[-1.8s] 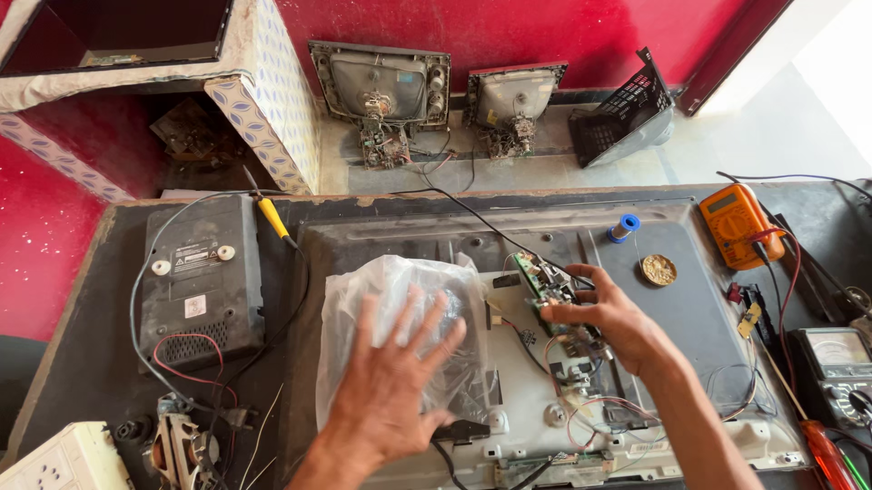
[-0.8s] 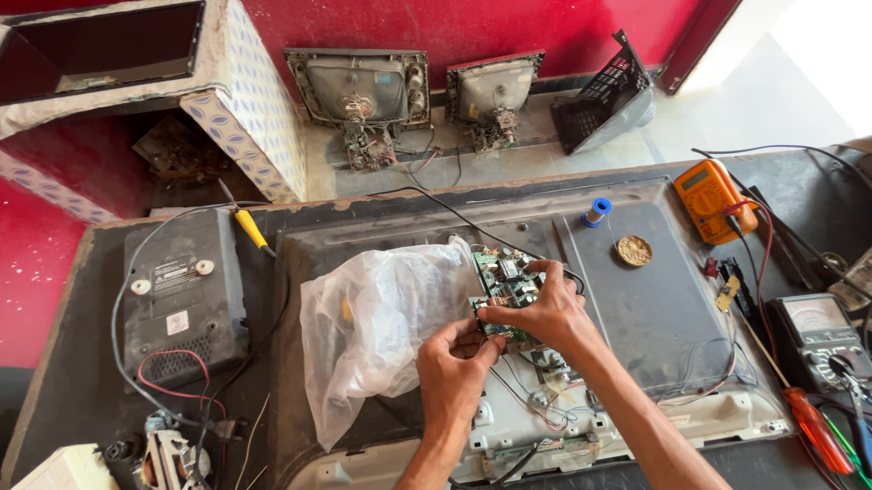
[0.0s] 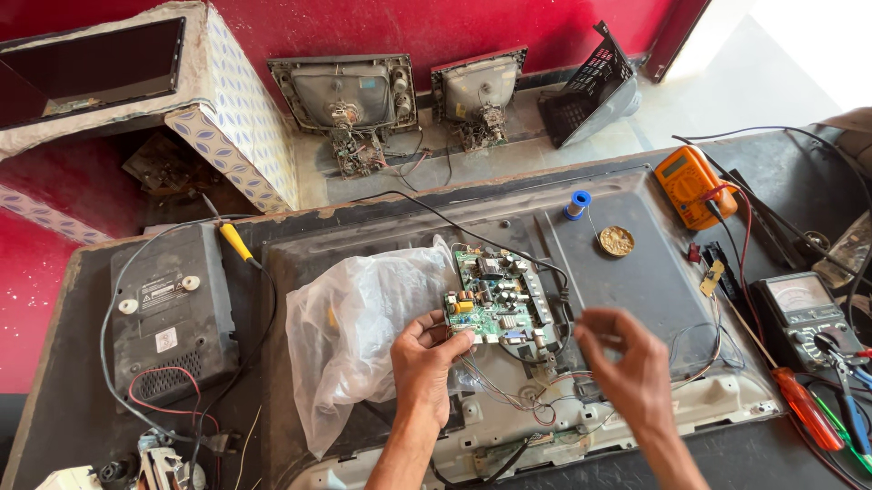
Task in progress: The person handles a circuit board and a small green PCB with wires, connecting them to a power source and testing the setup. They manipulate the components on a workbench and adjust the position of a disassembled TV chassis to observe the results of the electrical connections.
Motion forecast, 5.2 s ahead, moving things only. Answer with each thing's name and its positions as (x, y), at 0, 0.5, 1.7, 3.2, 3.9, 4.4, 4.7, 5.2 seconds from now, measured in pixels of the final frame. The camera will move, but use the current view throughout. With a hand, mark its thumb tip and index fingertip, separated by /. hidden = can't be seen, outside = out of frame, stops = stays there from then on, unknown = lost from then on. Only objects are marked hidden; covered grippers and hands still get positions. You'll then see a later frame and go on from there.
green circuit board: (497, 297) (495, 298) (467, 299) (562, 302) (571, 294) (573, 280) stops
short black cable with white plug: (487, 332) (487, 332) (487, 332) (487, 332) (498, 377) (513, 371) hidden hidden
left hand: (469, 333)/(452, 313) (457, 335)/(445, 314) (423, 342)/(418, 319) (555, 354)/(539, 344) (464, 376)/(469, 367) (493, 372)/(481, 370) (521, 352)/(527, 363) (524, 376)/(523, 368)
right hand: (578, 333)/(583, 316) (539, 365)/(547, 349) (534, 365)/(532, 355) (623, 306)/(609, 296) (637, 286)/(614, 278) (636, 272)/(615, 262) stops

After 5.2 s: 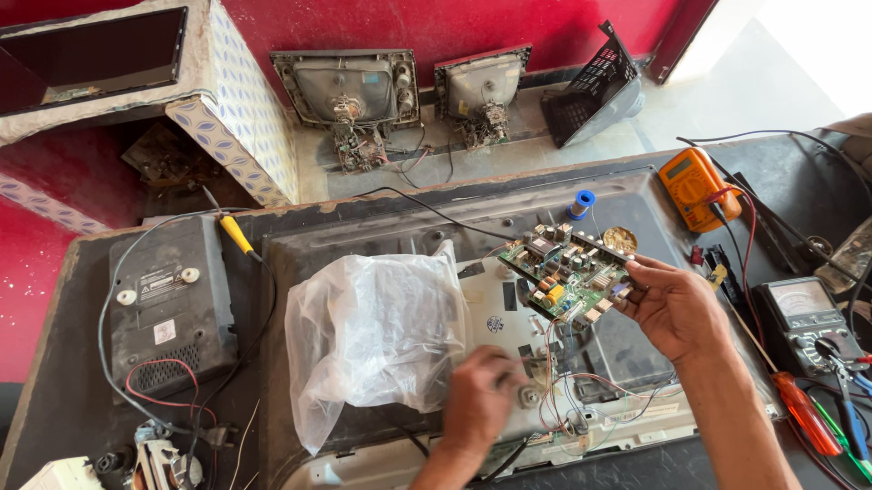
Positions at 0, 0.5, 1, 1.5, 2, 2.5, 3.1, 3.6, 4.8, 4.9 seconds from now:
green circuit board: (568, 276) (568, 279) (564, 278) (566, 276) (560, 273) (560, 277) (553, 252) (558, 259) (547, 292) (535, 307)
short black cable with white plug: hidden hidden (603, 342) (607, 345) (620, 353) (622, 354) (638, 351) (640, 350) (509, 384) (499, 391)
left hand: (520, 373)/(519, 364) (530, 366)/(538, 362) (536, 360)/(540, 345) (561, 375)/(545, 347) (562, 373)/(564, 361) (530, 373)/(544, 353) (536, 380)/(538, 372) (573, 376)/(569, 372) (453, 386)/(461, 368) (450, 394)/(449, 383)
right hand: (636, 264)/(617, 257) (632, 264)/(614, 256) (629, 268)/(612, 258) (634, 268)/(615, 257) (629, 262)/(610, 251) (624, 262)/(605, 253) (616, 234)/(606, 233) (628, 236)/(614, 232) (612, 293)/(595, 276) (597, 306)/(583, 288)

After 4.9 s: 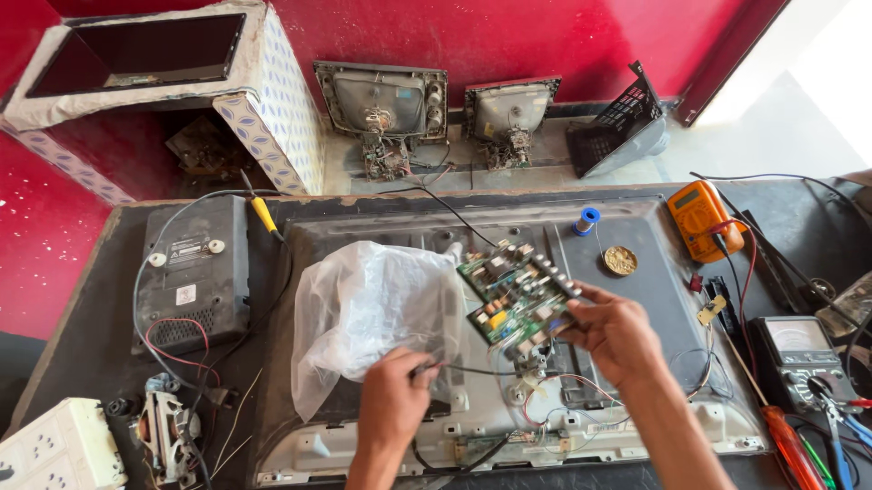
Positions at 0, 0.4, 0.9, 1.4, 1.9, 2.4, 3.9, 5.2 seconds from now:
green circuit board: (519, 299) (507, 305) (522, 293) (528, 293) (522, 295) (514, 296) (540, 295) (545, 295)
translucent plastic bag: (376, 312) (376, 312) (376, 312) (376, 312) (376, 312) (376, 312) (393, 347) (432, 322)
short black cable with white plug: (476, 370) (459, 347) (472, 371) (480, 369) (477, 366) (472, 366) (482, 360) hidden
left hand: (430, 368)/(431, 358) (442, 339)/(435, 323) (461, 327)/(462, 316) (484, 335)/(485, 331) (482, 337)/(480, 333) (482, 340)/(480, 313) (436, 337)/(456, 322) (446, 334)/(465, 322)
right hand: (576, 302)/(565, 286) (551, 315)/(544, 294) (570, 302)/(563, 282) (580, 297)/(572, 277) (575, 300)/(568, 277) (567, 303)/(561, 279) (598, 307)/(587, 282) (601, 307)/(588, 282)

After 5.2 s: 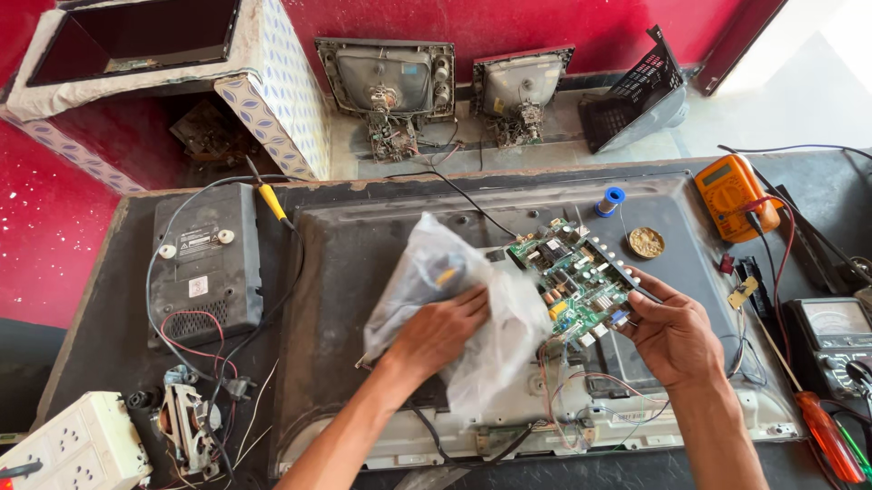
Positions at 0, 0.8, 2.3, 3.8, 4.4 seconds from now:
green circuit board: (574, 282) (570, 284) (519, 272) (515, 281) (526, 282)
translucent plastic bag: (456, 306) (488, 295) (488, 295) (503, 289) (516, 276)
left hand: (470, 319)/(490, 308) (529, 306)/(550, 295) (526, 313)/(521, 297) (534, 335)/(541, 326) (424, 345)/(431, 314)
right hand: (634, 295)/(621, 269) (633, 292)/(619, 273) (528, 330)/(526, 288) (592, 317)/(615, 285) (628, 357)/(640, 346)

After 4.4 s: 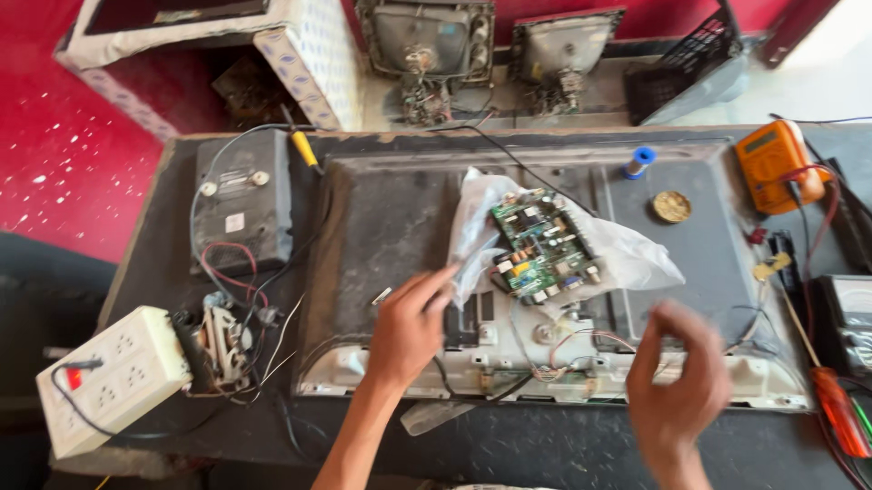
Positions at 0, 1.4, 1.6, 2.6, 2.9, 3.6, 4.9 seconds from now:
green circuit board: (542, 246) (542, 246) (542, 246) (534, 228) (533, 223) stops
black cable with flat connector: (439, 365) (458, 347) (512, 307) (533, 286) stops
left hand: (444, 298)/(453, 268) (415, 319)/(434, 298) (499, 317)/(506, 272) (518, 301)/(504, 281) (518, 295)/(509, 279) (518, 296)/(512, 279) (515, 293)/(506, 270)
right hand: (650, 324)/(663, 312) (480, 364)/(488, 333) (518, 336)/(536, 302) (566, 254)/(560, 238) (561, 248)/(554, 234) (558, 245)/(549, 232) (553, 238)/(557, 231)

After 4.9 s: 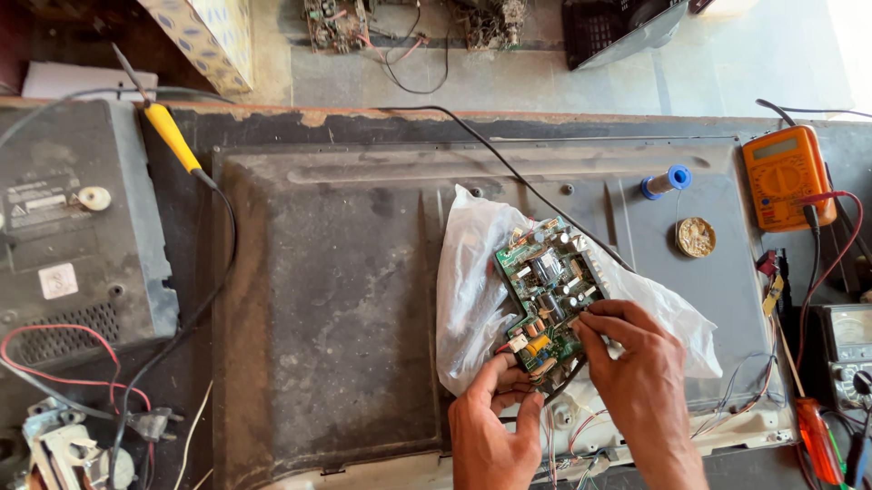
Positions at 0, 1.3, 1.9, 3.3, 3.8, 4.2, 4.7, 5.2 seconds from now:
green circuit board: (549, 299) (602, 369) (602, 369) hidden hidden hidden hidden hidden
translucent plastic bag: (531, 293) (558, 324) (593, 330) hidden hidden (452, 298) (452, 298) hidden
yellow-handled soldering iron: (172, 136) (172, 136) (172, 136) (245, 180) (277, 197) (263, 232) (176, 237) (93, 242)
long grey-black cable: (30, 117) (30, 117) (30, 117) (102, 188) (68, 162) (39, 135) outside outside
black cable with flat connector: (563, 384) (561, 450) (561, 450) hidden hidden hidden hidden hidden
left hand: (536, 396)/(517, 357) (514, 243)/(503, 238) (470, 281)/(469, 234) (70, 255)/(41, 253) (13, 213)/(19, 229) outside unknown
right hand: (583, 323)/(586, 312) (707, 340)/(715, 330) (740, 353)/(724, 347) (233, 229)/(260, 211) (261, 241)/(285, 241) (245, 265)/(270, 263) (75, 297)/(95, 278) (52, 305)/(62, 279)

